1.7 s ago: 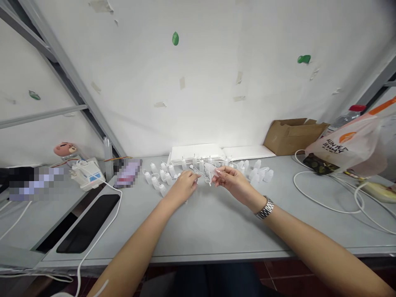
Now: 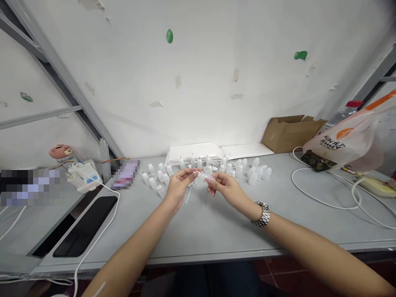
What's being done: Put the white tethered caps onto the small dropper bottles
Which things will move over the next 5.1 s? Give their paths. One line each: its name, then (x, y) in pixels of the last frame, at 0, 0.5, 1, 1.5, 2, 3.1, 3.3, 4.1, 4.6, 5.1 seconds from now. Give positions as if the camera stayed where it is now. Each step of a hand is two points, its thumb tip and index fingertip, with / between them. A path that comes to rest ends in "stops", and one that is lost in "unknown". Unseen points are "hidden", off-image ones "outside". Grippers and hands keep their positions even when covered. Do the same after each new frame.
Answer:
right hand: (207, 179)/(209, 184) (206, 180)/(206, 182) (208, 178)/(205, 188) (207, 184)/(210, 190) (207, 179)/(203, 187) (205, 189)/(203, 178) (205, 189)/(203, 177) (205, 184)/(208, 178) (204, 184)/(206, 191) (209, 177)/(207, 188)

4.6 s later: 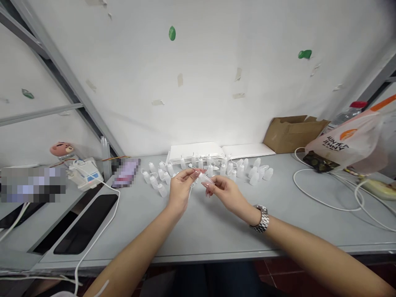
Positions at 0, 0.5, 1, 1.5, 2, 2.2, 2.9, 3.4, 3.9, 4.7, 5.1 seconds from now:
right hand: (205, 183)/(207, 190) (210, 177)/(208, 187) (205, 182)/(203, 187) (211, 176)/(206, 182) (206, 184)/(208, 175) (208, 182)/(205, 175) (205, 188)/(203, 175) (205, 187)/(200, 177) (206, 185)/(203, 176) (206, 185)/(203, 176) (205, 188)/(203, 180)

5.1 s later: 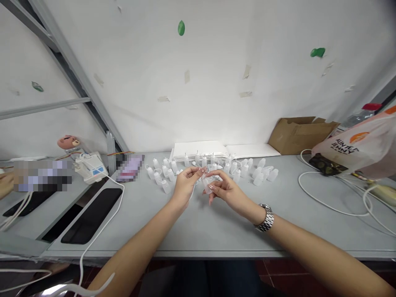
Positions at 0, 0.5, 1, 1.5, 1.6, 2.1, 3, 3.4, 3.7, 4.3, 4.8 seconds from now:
small translucent dropper bottle: (207, 183) (207, 183) (207, 183) (206, 183) (206, 183) (211, 173) (213, 172) (211, 175) stops
white tethered cap: (204, 172) (203, 172) (204, 172) (204, 171) (204, 172) (192, 163) (206, 170) stops
left hand: (204, 169)/(204, 170) (204, 168)/(205, 171) (204, 169)/(204, 171) (204, 169)/(203, 171) (204, 169)/(203, 171) (198, 165)/(196, 164) (209, 177)/(209, 168) (207, 175)/(210, 177) (207, 175)/(207, 172) stops
right hand: (209, 186)/(207, 178) (210, 186)/(207, 176) (209, 186)/(207, 178) (210, 185)/(207, 177) (209, 185)/(206, 177) (214, 178)/(219, 171) (216, 178)/(218, 170) (213, 180)/(214, 174) (214, 179)/(214, 173) (213, 181)/(213, 173) (212, 180)/(211, 174)

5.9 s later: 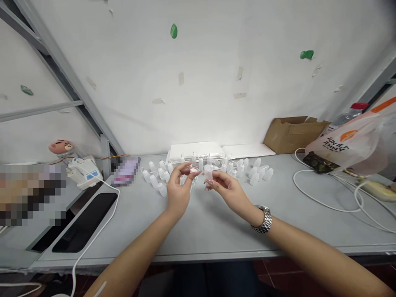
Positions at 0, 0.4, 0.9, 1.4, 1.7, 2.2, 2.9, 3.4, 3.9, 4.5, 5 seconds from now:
white tethered cap: (194, 170) (199, 171) (202, 174) (203, 175) (199, 167) (196, 168) (198, 171) (201, 166) (200, 170) (203, 171) (202, 173)
left hand: (196, 171)/(193, 165) (203, 173)/(205, 172) (207, 176)/(207, 185) (207, 178)/(210, 184) (199, 170)/(202, 168) (195, 167)/(199, 166) (200, 171)/(202, 170) (200, 171)/(200, 168) (199, 171)/(201, 169) stops
right hand: (208, 181)/(206, 177) (209, 180)/(210, 177) (212, 180)/(213, 179) (211, 179)/(212, 180) (215, 171)/(212, 178) (209, 179)/(203, 184) (208, 180)/(206, 184) (210, 178)/(208, 179) (210, 177)/(209, 187) (210, 176)/(208, 187) (207, 179)/(210, 186)

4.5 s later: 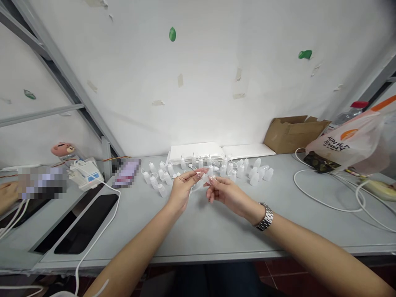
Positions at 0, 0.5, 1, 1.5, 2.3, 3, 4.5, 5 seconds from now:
white tethered cap: (203, 172) (202, 174) (201, 175) (202, 173) (198, 168) (199, 169) (193, 168) (194, 169)
left hand: (202, 173)/(204, 171) (202, 173)/(204, 172) (202, 173)/(203, 173) (200, 172)/(204, 171) (194, 168)/(194, 167) (196, 170)/(196, 169) (193, 168)/(195, 171) (193, 167)/(195, 169)
right hand: (210, 177)/(208, 188) (207, 180)/(210, 186) (205, 183)/(210, 183) (210, 179)/(209, 191) (212, 176)/(211, 179) stops

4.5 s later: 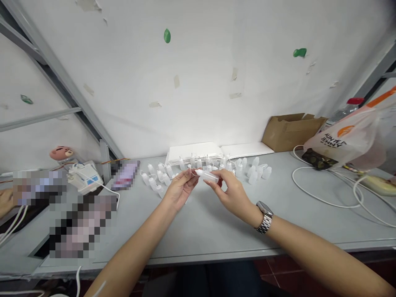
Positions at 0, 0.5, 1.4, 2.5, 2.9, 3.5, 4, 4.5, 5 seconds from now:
left hand: (190, 169)/(193, 171) (190, 168)/(193, 169) (190, 170)/(191, 168) (186, 166)/(190, 168) (189, 168)/(194, 168) (190, 169)/(195, 169) (192, 170)/(197, 171) (193, 173)/(198, 174) (186, 166)/(190, 161)
right hand: (210, 182)/(209, 178) (211, 183)/(210, 178) (209, 183)/(210, 182) (209, 184)/(210, 183) (209, 184)/(210, 183) (208, 184)/(209, 183) (208, 184)/(209, 183) (208, 185)/(208, 185) (213, 174)/(210, 175)

